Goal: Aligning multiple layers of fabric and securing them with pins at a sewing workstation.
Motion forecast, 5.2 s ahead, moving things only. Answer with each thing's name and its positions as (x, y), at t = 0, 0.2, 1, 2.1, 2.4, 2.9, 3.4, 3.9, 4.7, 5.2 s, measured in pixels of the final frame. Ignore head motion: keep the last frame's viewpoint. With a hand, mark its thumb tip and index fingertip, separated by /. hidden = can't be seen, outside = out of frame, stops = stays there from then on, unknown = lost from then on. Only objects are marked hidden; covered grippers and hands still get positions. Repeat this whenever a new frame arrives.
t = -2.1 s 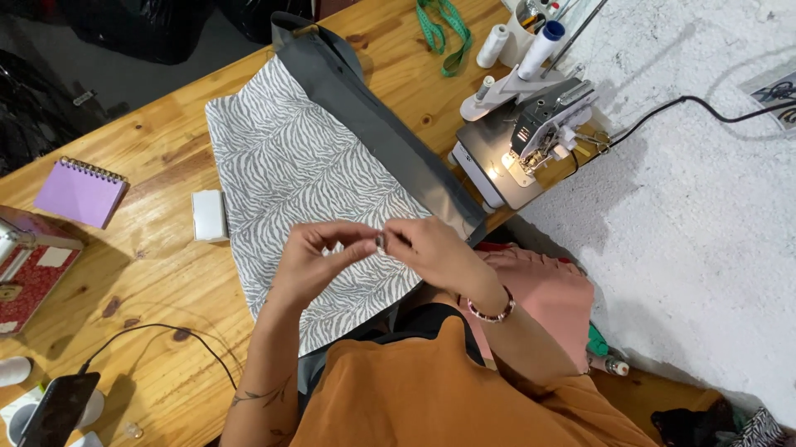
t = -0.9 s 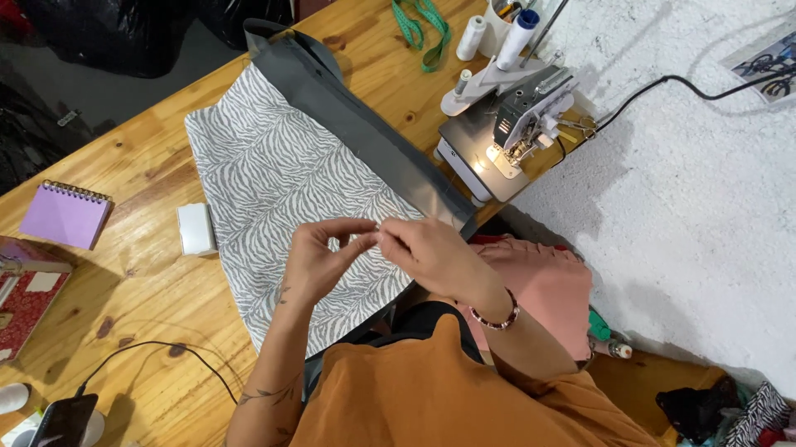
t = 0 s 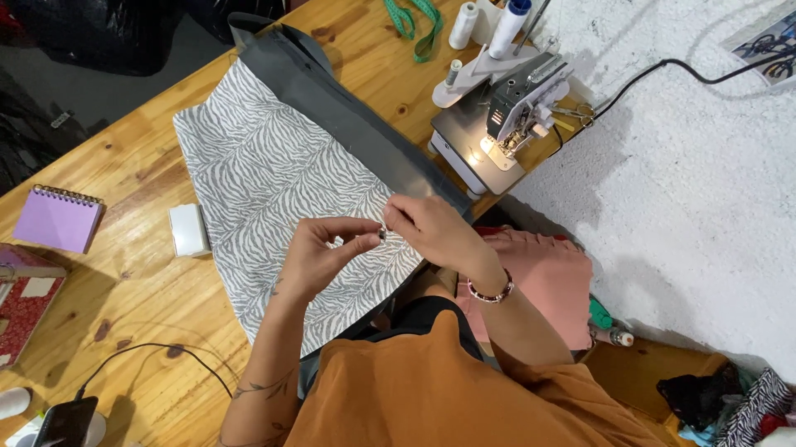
small metal bobbin: (382, 232) (377, 220) (406, 196) (350, 95) (340, 90) (341, 54) (348, 43) (292, 87) outside (512, 7)
white thread spool with white core: (464, 26) (464, 26) (464, 26) (464, 26) (464, 26) (464, 26) outside (451, 9) (489, 51) (491, 50)
left hand: (383, 236)/(379, 221) (376, 225)/(374, 214) (403, 204)/(405, 195) (353, 102)/(348, 90) (341, 97)/(336, 81) (342, 64)/(338, 50) (350, 56)/(344, 33) (301, 99)/(289, 70) (468, 10)/outside (507, 11)/outside
right hand: (382, 212)/(394, 234) (378, 227)/(399, 248) (428, 181)/(425, 175) (392, 163)/(390, 164) (379, 99)/(387, 100) (426, 20)/(455, 1) outside outside (510, 38)/(497, 41) (473, 82)/(487, 71)

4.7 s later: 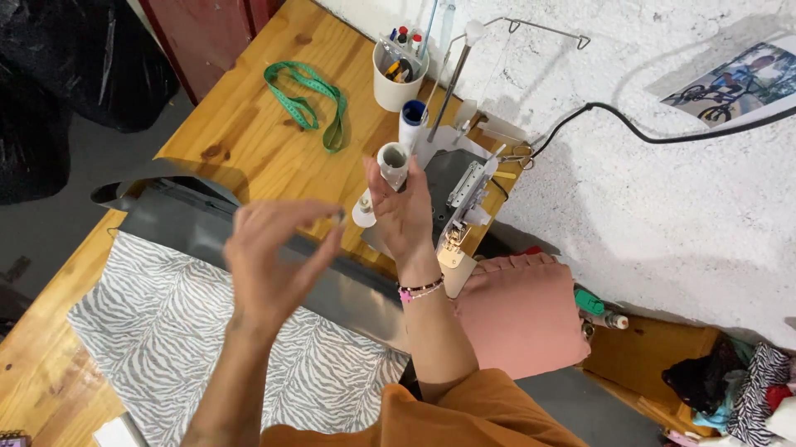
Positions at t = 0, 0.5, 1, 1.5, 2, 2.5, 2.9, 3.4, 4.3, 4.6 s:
small metal bobbin: (340, 217) (398, 154) hidden hidden hidden hidden hidden hidden hidden hidden
left hand: (338, 223)/(333, 210) (394, 159)/(399, 145) (376, 167)/(387, 153) (333, 263)/(341, 254) (316, 288)/(281, 255) (317, 285)/(282, 250) (317, 282)/(282, 247) (316, 286)/(285, 263) outside outside
right hand: (411, 162)/(399, 156) (382, 236)/(396, 206) (374, 255)/(373, 243) (347, 296)/(348, 300) (333, 292)/(316, 262) (334, 291)/(318, 258) (336, 293)/(317, 262) (335, 299)/(314, 267) (356, 363)/(349, 363) (382, 366)/(374, 370)

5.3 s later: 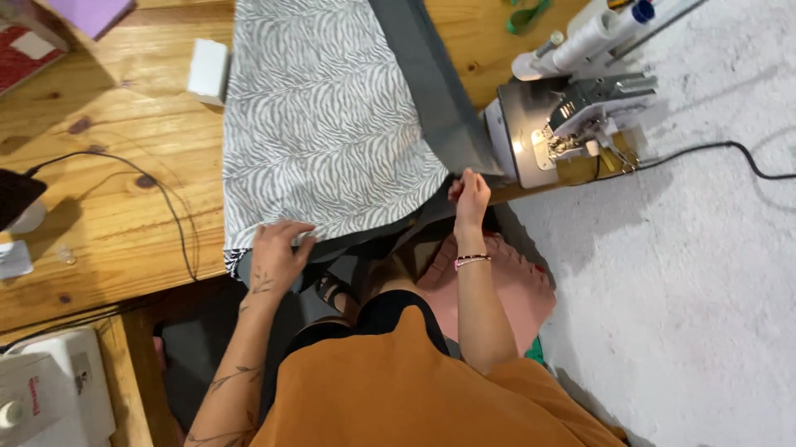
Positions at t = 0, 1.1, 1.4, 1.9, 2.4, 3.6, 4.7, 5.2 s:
zebra-print and gray fabric bag: (342, 112) (320, 111) (339, 112) (343, 103) stops
small translucent plastic cover: hidden hidden hidden hidden hidden hidden (204, 381) (98, 335)
left hand: (315, 238)/(315, 229) (350, 217)/(349, 205) (328, 246)/(328, 229) (320, 277)/(320, 258) (425, 220)/(431, 202) (465, 223)/(468, 208) outside outside
right hand: (464, 170)/(458, 186) (352, 179)/(350, 200) (459, 172)/(450, 180) (544, 185)/(531, 190) (605, 137)/(597, 137) (632, 90)/(653, 65) (197, 396)/(188, 364) (85, 349)/(73, 328)

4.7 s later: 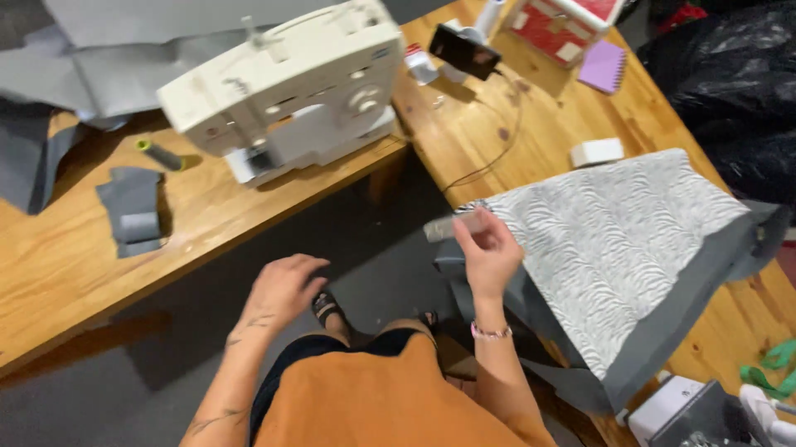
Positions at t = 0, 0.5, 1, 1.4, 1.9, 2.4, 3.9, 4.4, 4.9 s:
small translucent plastic cover: (453, 225) (430, 138) (463, 125) (460, 128) stops
left hand: (324, 282)/(329, 266) (252, 245)/(257, 231) (269, 206)/(271, 194) (273, 211)/(277, 199) (267, 224)/(278, 211) (288, 258)/(308, 245) (442, 446)/(454, 426) (471, 412)/(484, 397) (484, 267)/(492, 256)
right hand: (454, 225)/(480, 212) (426, 137)/(443, 127) (453, 129)/(470, 122) (441, 138)/(470, 124) (412, 220)/(420, 215) (391, 349)/(398, 346) outside outside (651, 352)/(652, 380)

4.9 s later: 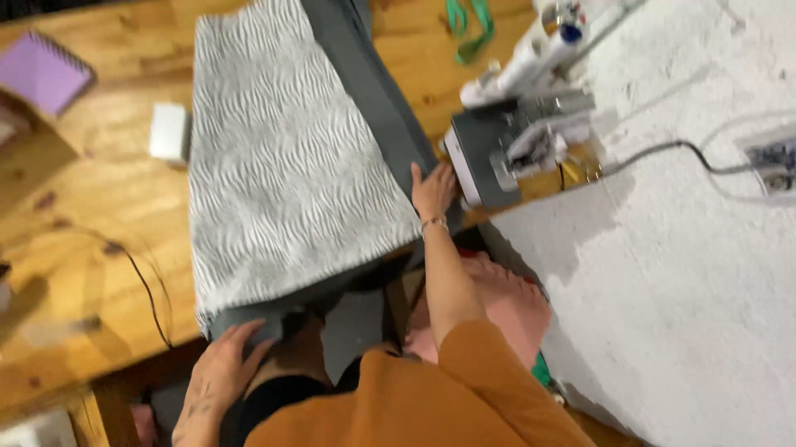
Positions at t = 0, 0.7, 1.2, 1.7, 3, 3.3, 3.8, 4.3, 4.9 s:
zebra-print and gray fabric bag: (305, 161) (323, 139) (321, 91) (308, 74) (355, 65) (333, 120) (350, 110) (345, 106) (343, 110)
left hand: (272, 342)/(265, 321) (231, 230)/(208, 216) (239, 169)/(213, 146) (284, 135)/(267, 99) (193, 146)/(175, 102) (248, 245)/(264, 212) (315, 282)/(307, 231) (326, 310)/(300, 286) (292, 431)/(275, 414)
right hand: (415, 163)/(444, 163) (410, 151)/(440, 143) (349, 111)/(366, 98) (282, 79)/(293, 39) unknown

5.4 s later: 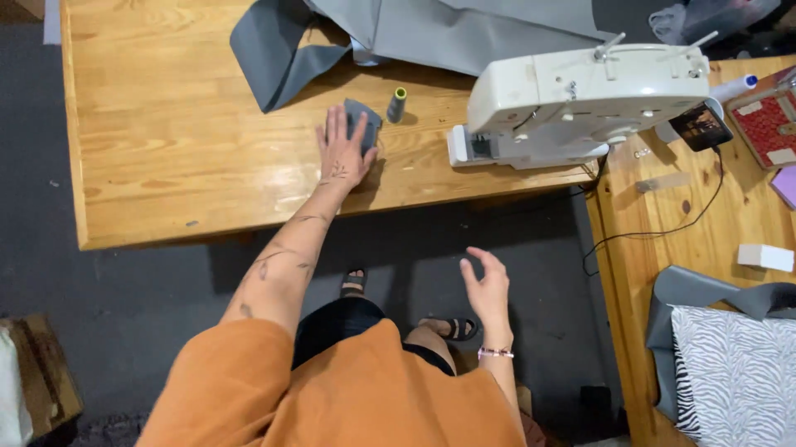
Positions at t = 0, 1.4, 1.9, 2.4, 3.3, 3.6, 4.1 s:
stack of small gray fabric pieces: (361, 127) (492, 221) (742, 236) (771, 154) hidden hidden hidden
left hand: (376, 148)/(363, 115) (475, 219)/(473, 177) (579, 203)/(593, 200) (626, 183)/(629, 182) (478, 249)/(486, 251) (405, 242)/(435, 222) (420, 338)/(439, 321)
right hand: (466, 263)/(470, 250) (500, 225)/(506, 218) (743, 234)/(739, 247) (760, 180)/(767, 191) (575, 366)/(581, 359) (489, 413)/(494, 405) outside

